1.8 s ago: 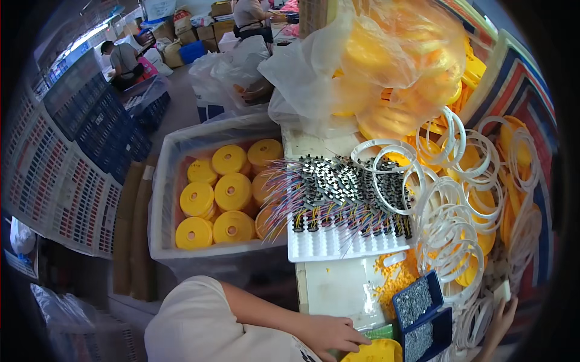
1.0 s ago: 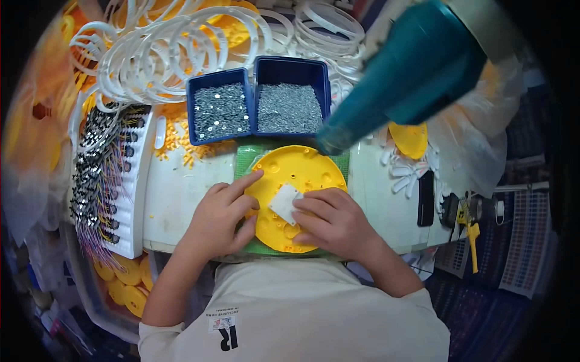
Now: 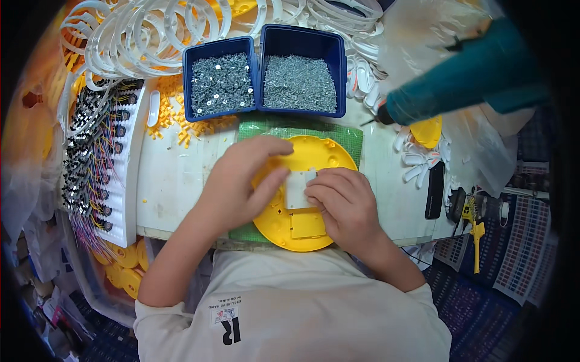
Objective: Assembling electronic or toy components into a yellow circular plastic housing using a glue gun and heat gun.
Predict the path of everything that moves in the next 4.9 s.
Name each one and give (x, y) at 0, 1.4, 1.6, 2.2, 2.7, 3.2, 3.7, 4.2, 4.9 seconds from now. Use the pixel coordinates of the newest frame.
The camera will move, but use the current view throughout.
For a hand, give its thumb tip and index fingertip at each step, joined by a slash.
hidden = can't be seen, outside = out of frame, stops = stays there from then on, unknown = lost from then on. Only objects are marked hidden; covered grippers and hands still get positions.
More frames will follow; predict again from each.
teal electric screwdriver: (471, 77) (471, 77) (471, 77) (471, 77) (471, 77) (471, 77) (471, 77) (471, 77) (448, 98)
left hand: (281, 172)/(284, 148) (281, 87)/(279, 77) (282, 86)/(278, 80) (284, 176)/(281, 170) (282, 150)/(284, 139) (278, 92)/(277, 85) (286, 126)/(283, 119) (278, 210)/(285, 204) (302, 208)/(310, 174)
right hand: (315, 198)/(312, 191) (319, 90)/(319, 82) (322, 92)/(325, 86) (321, 174)/(321, 168) (335, 109)/(336, 101) (341, 118)/(344, 108) (323, 210)/(324, 204) (384, 132)/(390, 106) (502, 176)/(382, 64)

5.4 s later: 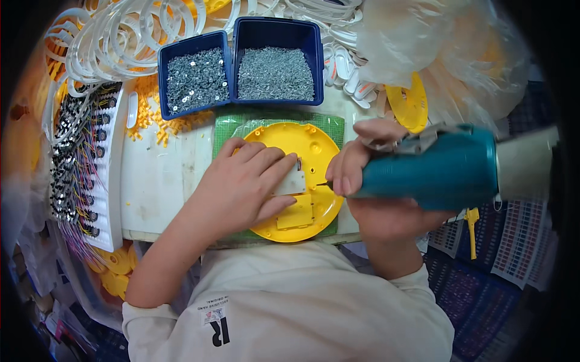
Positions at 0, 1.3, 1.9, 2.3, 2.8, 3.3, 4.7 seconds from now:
teal electric screwdriver: (430, 169) (408, 131) (414, 132) (340, 132) (396, 125) (392, 124) (356, 228)
left hand: (281, 196)/(292, 159) (274, 231)/(274, 194) (273, 228)/(276, 196) (276, 229)/(277, 196) (275, 230)/(275, 201) (272, 227)/(273, 201) (273, 223)/(271, 193)
right hand: (475, 202)/(360, 113) (459, 167)/(330, 87) (462, 158)/(319, 82) (392, 139)/(270, 108) (430, 154)/(300, 78) (423, 147)/(290, 78) (357, 247)/(283, 186)

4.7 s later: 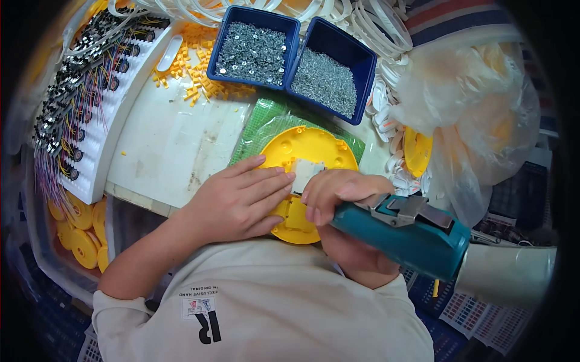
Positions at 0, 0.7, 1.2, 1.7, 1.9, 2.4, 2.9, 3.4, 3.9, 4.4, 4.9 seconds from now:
teal electric screwdriver: (408, 235) (470, 139) (470, 139) (470, 139) (470, 139) (470, 139) (470, 139) (470, 139) (470, 139) (452, 155) (439, 192)
small speaker with wires and circuit board: hidden (97, 78) (102, 62) (292, 210) (297, 221) (307, 190) (273, 175) (276, 175) (282, 176) stops
left hand: (278, 219)/(287, 189) (92, 75)/(91, 65) (96, 58)/(93, 51) (280, 169)/(294, 145) (299, 183)/(309, 162) (274, 167)/(284, 145) (254, 150)/(255, 133) (268, 86)/(271, 66) (249, 53)/(247, 47) (266, 174)/(271, 166) (276, 186)/(279, 178)
right hand: (400, 251)/(349, 186) (407, 190)/(406, 151) (373, 187)/(373, 167) (305, 181)/(278, 179) (306, 202)/(286, 199) (317, 208)/(312, 188) (279, 192)/(277, 180) (282, 192)/(278, 181) (449, 231)/(470, 163) (493, 193)/(403, 88) (477, 230)/(390, 122)

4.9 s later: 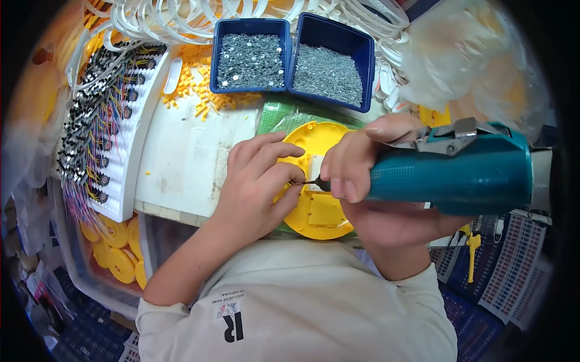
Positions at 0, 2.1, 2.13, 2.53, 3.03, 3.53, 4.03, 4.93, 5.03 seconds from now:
teal electric screwdriver: (449, 172) (469, 162) (468, 163) (457, 168) (449, 162) (452, 170) (452, 165) (446, 175) (449, 175)
left hand: (294, 186)/(294, 178) (268, 116)/(264, 94) (261, 88)/(258, 71) (233, 59)/(230, 55) (241, 61)/(235, 53) (250, 37)/(243, 31) (268, 122)/(266, 115) (289, 191)/(288, 181) (289, 191)/(288, 181)
right hand: (494, 210)/(376, 107) (497, 197)/(396, 86) (499, 204)/(403, 92) (488, 196)/(399, 106) (480, 193)/(376, 107) (482, 203)/(373, 113) (482, 198)/(377, 105) (470, 209)/(360, 113) (474, 212)/(365, 108)

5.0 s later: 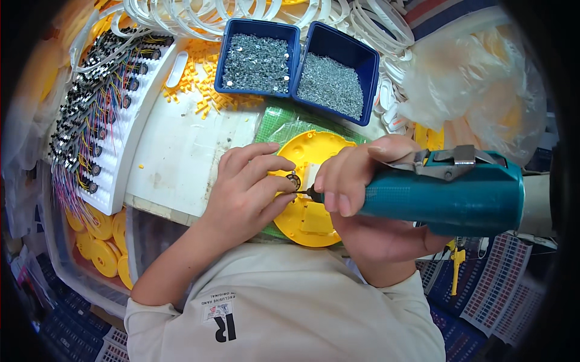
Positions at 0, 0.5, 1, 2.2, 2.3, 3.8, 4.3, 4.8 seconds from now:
teal electric screwdriver: (444, 194) (451, 189) (445, 195) (425, 204) (424, 203) (436, 92) stops
left hand: (283, 197)/(284, 187) (292, 204)/(293, 192) (227, 142)/(225, 137) (289, 176)/(309, 136) (288, 177)/(309, 136) (248, 187)/(249, 162) (241, 173)/(247, 158) (214, 181)/(224, 165)
right hand: (465, 228)/(375, 127) (478, 230)/(392, 128) (470, 239)/(393, 137) (445, 243)/(364, 154) (443, 245)/(364, 156) (476, 213)/(472, 145) (365, 226)/(371, 211) (358, 209)/(364, 194)

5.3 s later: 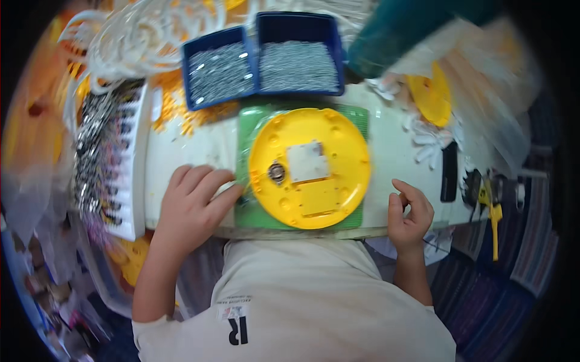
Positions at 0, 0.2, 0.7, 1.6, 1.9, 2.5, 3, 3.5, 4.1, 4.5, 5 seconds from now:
small speaker with wires and circuit board: (276, 172) (276, 172) (276, 172) (264, 156) stops
yellow soldering gun: (494, 212) (494, 212) (490, 212) (404, 200) (373, 208) (343, 213) (336, 213) (335, 216) (342, 215) (351, 215) (364, 213)
left hand: (222, 203)/(232, 189) (202, 203)/(209, 196) (192, 191)/(190, 185) (278, 216)/(283, 210) (270, 193)/(272, 186) (275, 183)/(275, 182) (275, 182)/(275, 181) (276, 182)/(275, 181) (275, 181)/(275, 179) (244, 176)/(245, 161) (209, 187)/(217, 176)
right hand: (390, 194)/(392, 180) (422, 199)/(423, 191) (488, 216)/(486, 213) (410, 214)/(409, 181) (382, 229)/(392, 196) (359, 243)/(375, 213) (354, 243)/(368, 211) (348, 245)/(365, 220) (355, 246)/(372, 217) (360, 247)/(378, 216) (373, 244)/(394, 212)

